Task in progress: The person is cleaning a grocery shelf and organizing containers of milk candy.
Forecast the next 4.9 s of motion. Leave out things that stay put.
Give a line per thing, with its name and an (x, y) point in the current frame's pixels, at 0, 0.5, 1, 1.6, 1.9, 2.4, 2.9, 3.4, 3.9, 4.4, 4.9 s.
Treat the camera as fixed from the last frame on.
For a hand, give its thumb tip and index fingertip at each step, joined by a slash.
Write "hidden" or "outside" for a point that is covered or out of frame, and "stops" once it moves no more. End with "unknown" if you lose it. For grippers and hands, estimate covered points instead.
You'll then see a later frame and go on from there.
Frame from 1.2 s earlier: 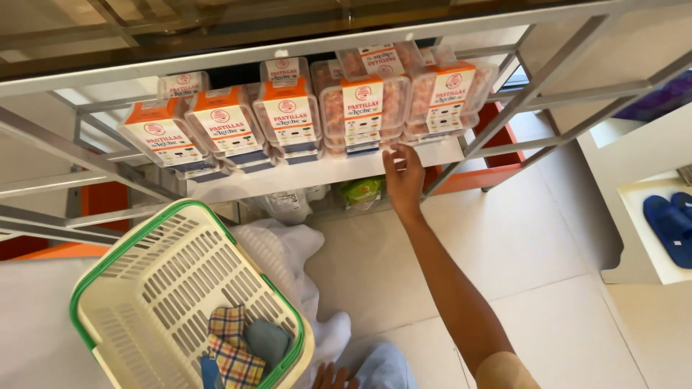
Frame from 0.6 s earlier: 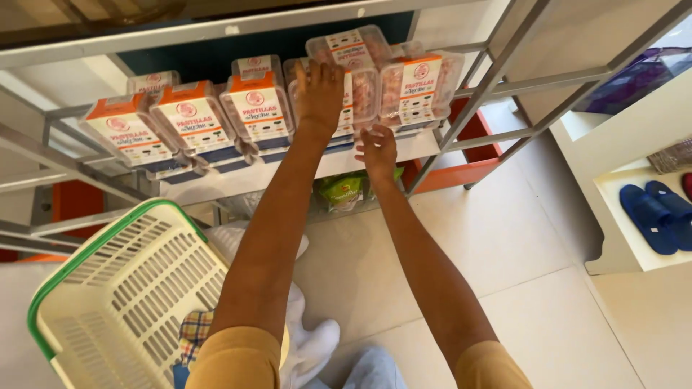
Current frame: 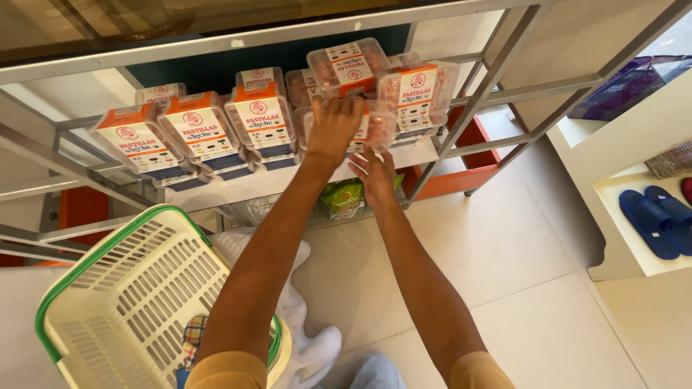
clear pastillas candy container with orange and white label: (351, 124) (238, 217) (112, 359) (163, 354) stops
clear pastillas candy container with orange and white label: (416, 95) (416, 95) (416, 95) (416, 95) (416, 95) (411, 89) (404, 92) (131, 267) (132, 349) (142, 342) (132, 320)
left hand: (345, 121)/(353, 105) (198, 244)/(177, 209) (82, 369)/(51, 374) (107, 332)/(58, 321) (279, 186)/(260, 158) (395, 110)/(369, 77) (363, 126)/(340, 90) (63, 343)/(24, 331) outside (122, 381)/(60, 386) (331, 179)/(324, 155)
right hand: (365, 147)/(374, 146) (260, 231)/(289, 187) (106, 349)/(108, 301) (120, 334)/(113, 292) (312, 168)/(320, 144) (430, 99)/(466, 72) (418, 114)/(448, 84) (157, 267)/(161, 222) (154, 326)/(146, 293) (164, 316)/(154, 281) (370, 127)/(373, 101)

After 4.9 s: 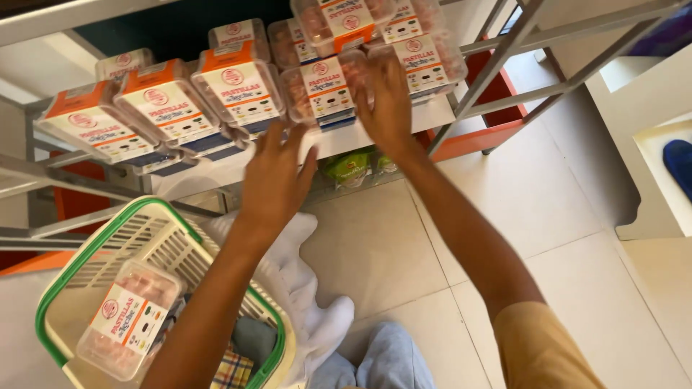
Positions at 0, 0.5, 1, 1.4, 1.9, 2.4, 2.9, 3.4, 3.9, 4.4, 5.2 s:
clear pastillas candy container with orange and white label: (344, 18) (337, 18) (342, 18) (345, 21) (347, 82) (94, 293) (82, 326) (109, 312) stops
clear pastillas candy container with blue-edged label: (324, 86) (324, 86) (324, 86) (324, 86) (324, 86) (324, 86) (324, 86) (324, 86) (324, 86) (324, 77) (331, 108)
left hand: (312, 151)/(303, 124) (332, 51)/(327, 26) (322, 47)/(332, 26) (319, 48)/(333, 21) (284, 136)/(300, 96) (16, 383)/(22, 343) (78, 388)/(51, 372) (76, 385)/(37, 375) (293, 175)/(286, 145) (325, 109)/(326, 81) (315, 139)/(322, 115)
right hand: (358, 88)/(359, 57) (374, 54)/(376, 17) (380, 52)/(378, 10) (375, 46)/outside (350, 126)/(371, 91) (155, 319)/(128, 303) (123, 331)/(89, 321) (146, 321)/(117, 297) (344, 114)/(341, 80) (361, 113)/(353, 88) (352, 129)/(343, 111)

